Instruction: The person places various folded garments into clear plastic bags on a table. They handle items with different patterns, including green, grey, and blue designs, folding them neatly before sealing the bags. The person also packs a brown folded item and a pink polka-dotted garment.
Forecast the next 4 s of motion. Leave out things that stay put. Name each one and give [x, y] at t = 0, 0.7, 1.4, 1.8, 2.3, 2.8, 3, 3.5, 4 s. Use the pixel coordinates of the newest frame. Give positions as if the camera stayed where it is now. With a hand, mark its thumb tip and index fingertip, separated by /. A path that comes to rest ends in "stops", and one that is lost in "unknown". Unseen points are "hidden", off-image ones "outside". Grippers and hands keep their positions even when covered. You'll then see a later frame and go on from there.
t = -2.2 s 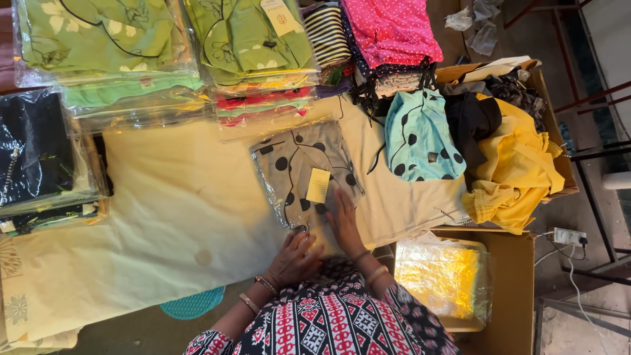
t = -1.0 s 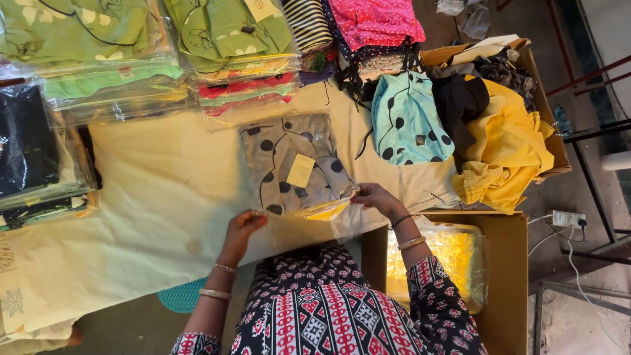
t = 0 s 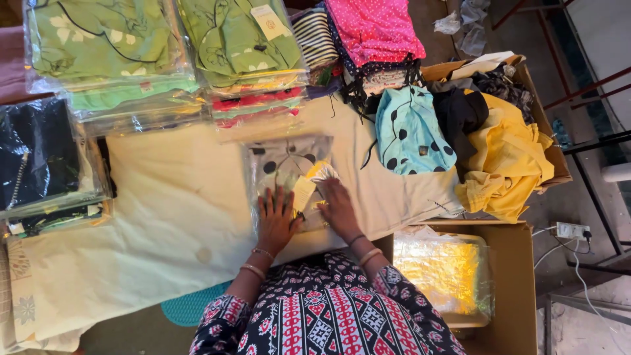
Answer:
grey polka-dot garment in clear bag: [289, 180] [306, 187] [319, 196] [337, 202] [296, 15] [256, 29] [252, 26] [265, 23] [239, 28]
left hand: [301, 219]/[290, 192] [289, 226]/[277, 203] [288, 220]/[276, 210] [301, 219]/[291, 193] [264, 48]/[237, 0] [274, 26]/outside [275, 36]/outside [265, 39]/[252, 8] [194, 76]/[174, 41]
right hand: [320, 206]/[326, 183] [352, 190]/[365, 175] [353, 214]/[363, 198] [378, 218]/[389, 197] [381, 45]/[394, 23] [324, 34]/[327, 11] [324, 29]/[327, 6] [359, 80]/[365, 63] [356, 200]/[358, 186]

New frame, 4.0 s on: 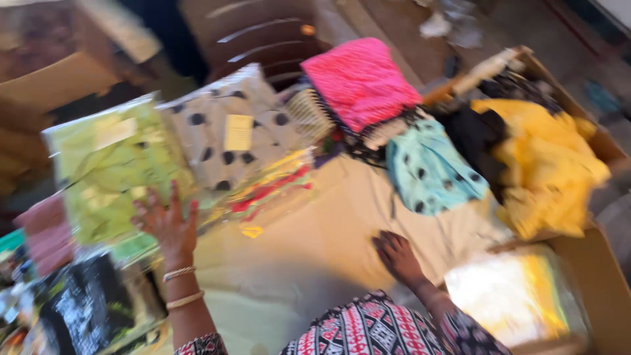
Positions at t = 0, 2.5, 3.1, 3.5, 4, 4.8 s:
clear plastic bag: hidden [524, 327] [535, 309] [554, 281] [342, 241] [296, 247]
right hand: [379, 254]/[375, 239] [494, 339]/[522, 342] [540, 335]/[538, 334] [541, 316]/[536, 310] [343, 276]/[345, 263] [358, 265]/[358, 249]

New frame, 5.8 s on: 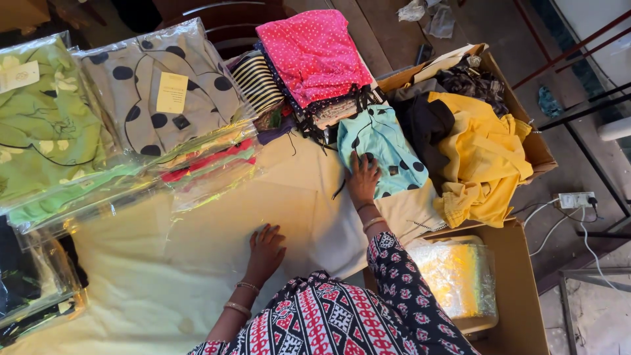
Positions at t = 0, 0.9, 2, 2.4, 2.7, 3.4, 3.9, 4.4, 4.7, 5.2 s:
light blue polka-dot garment: [383, 151] [330, 206] [326, 198] [352, 204] [336, 219] [312, 234] [261, 224] [262, 213] [271, 218] [268, 215]
clear plastic bag: [242, 227] [242, 227] [242, 227] [241, 234] [241, 233] [248, 233] [249, 217] [247, 217] [254, 222] [250, 221]
left hand: [284, 251]/[283, 239] [301, 228]/[297, 215] [312, 226]/[304, 205] [284, 247]/[277, 240] [278, 241]/[275, 241] [281, 245]/[280, 238] [296, 260]/[301, 253] [300, 270]/[303, 266] [306, 273]/[309, 270] [304, 275]/[302, 261]
right hand: [347, 170]/[355, 150] [324, 225]/[321, 218] [332, 211]/[326, 191] [345, 211]/[347, 198] [346, 237]/[334, 218] [320, 252]/[303, 239] [285, 239]/[276, 226] [257, 242]/[243, 220] [279, 244]/[265, 223] [258, 233]/[250, 207]

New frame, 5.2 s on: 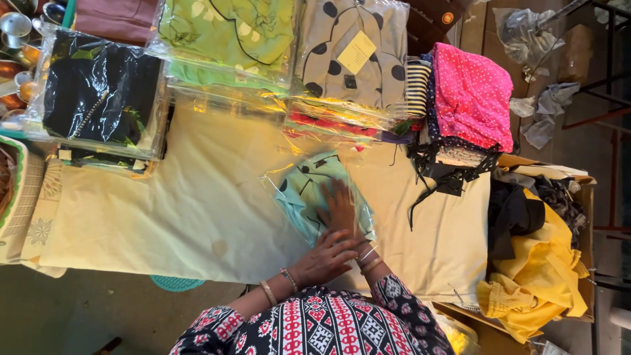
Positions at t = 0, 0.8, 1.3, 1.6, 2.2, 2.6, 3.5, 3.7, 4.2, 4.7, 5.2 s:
light blue polka-dot garment: [319, 197] [323, 198] [322, 197] [323, 196] [344, 213] [334, 196] [322, 203] [308, 204] [313, 205] [319, 202] [325, 207]
clear plastic bag: [317, 193] [320, 195] [320, 194] [320, 194] [342, 208] [333, 196] [320, 205] [306, 206] [313, 208] [317, 202] [323, 206]
left hand: [350, 267]/[355, 254] [348, 270]/[359, 260] [343, 273]/[353, 263] [343, 275]/[356, 267] [346, 279]/[355, 270] [347, 282]/[351, 262] [284, 196]/[279, 196] [272, 176]/[262, 167] [305, 234]/[300, 213] [335, 148]/[332, 143] [335, 146]/[330, 140]
right hand: [318, 208]/[327, 181] [287, 206]/[277, 194] [291, 207]/[289, 186] [283, 200]/[279, 183] [315, 225]/[311, 202] [305, 200]/[305, 177] [348, 237]/[365, 213] [329, 264]/[333, 241] [334, 262]/[344, 239] [336, 256]/[332, 238] [340, 256]/[351, 239]

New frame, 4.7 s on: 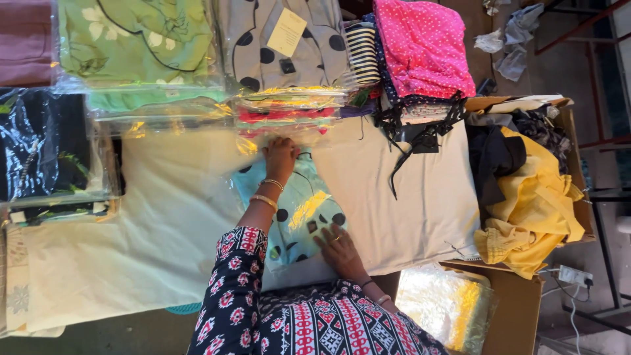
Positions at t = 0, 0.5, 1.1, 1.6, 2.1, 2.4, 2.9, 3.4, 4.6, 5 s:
light blue polka-dot garment: [293, 205] [300, 209] [288, 197] [286, 201] [278, 204] [277, 209] [281, 215] [286, 209] [301, 229] [342, 234]
clear plastic bag: [291, 205] [297, 209] [287, 197] [288, 204] [279, 209] [278, 213] [282, 219] [286, 209] [301, 229] [342, 234]
left hand: [296, 146]/[292, 141] [295, 145]/[289, 140] [308, 256]/[311, 231] [281, 283]/[279, 270] [272, 276]/[270, 272] [265, 277]/[262, 274] [266, 286]/[267, 282] [255, 270]/[253, 270] [278, 264]/[267, 253] [313, 257]/[309, 237]
right hand: [323, 254]/[314, 237] [326, 253]/[333, 234] [311, 252]/[312, 228] [383, 254]/[384, 247] [339, 238]/[347, 234] [344, 248]/[345, 240] [346, 251]/[343, 247] [345, 238]/[346, 237] [336, 244]/[341, 233] [370, 257]/[373, 247]

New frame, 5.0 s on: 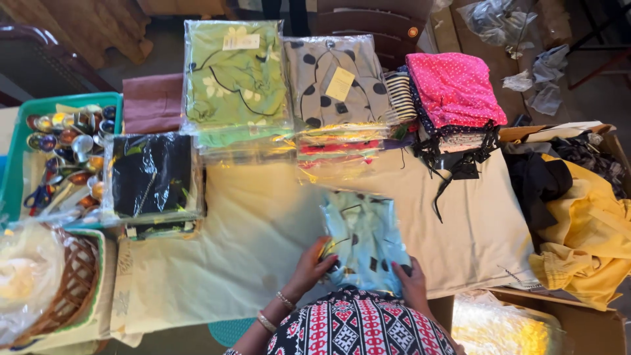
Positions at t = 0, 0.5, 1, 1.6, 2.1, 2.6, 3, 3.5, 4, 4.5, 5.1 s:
light blue polka-dot garment: [365, 242] [371, 140] [334, 66] [331, 61] [331, 61] [309, 92] stops
clear plastic bag: [365, 242] [371, 140] [334, 66] [331, 61] [331, 61] [309, 92] stops
left hand: [335, 256]/[332, 239] [322, 161]/[318, 138] [306, 83]/[290, 60] [332, 92]/[321, 62] [331, 92]/[321, 65] [322, 237]/[327, 217] [268, 265]/[257, 241] [246, 247]/[231, 229] [374, 275]/[384, 255] [380, 274]/[388, 254] [382, 272]/[390, 253]
right hand: [394, 264]/[398, 256] [395, 174]/[407, 164] [373, 77]/[390, 64] [378, 83]/[387, 71] [378, 186]/[386, 174] [421, 236]/[440, 228] [416, 245]/[433, 237] [408, 255]/[427, 247] [437, 333]/[451, 331] outside outside/[479, 353]

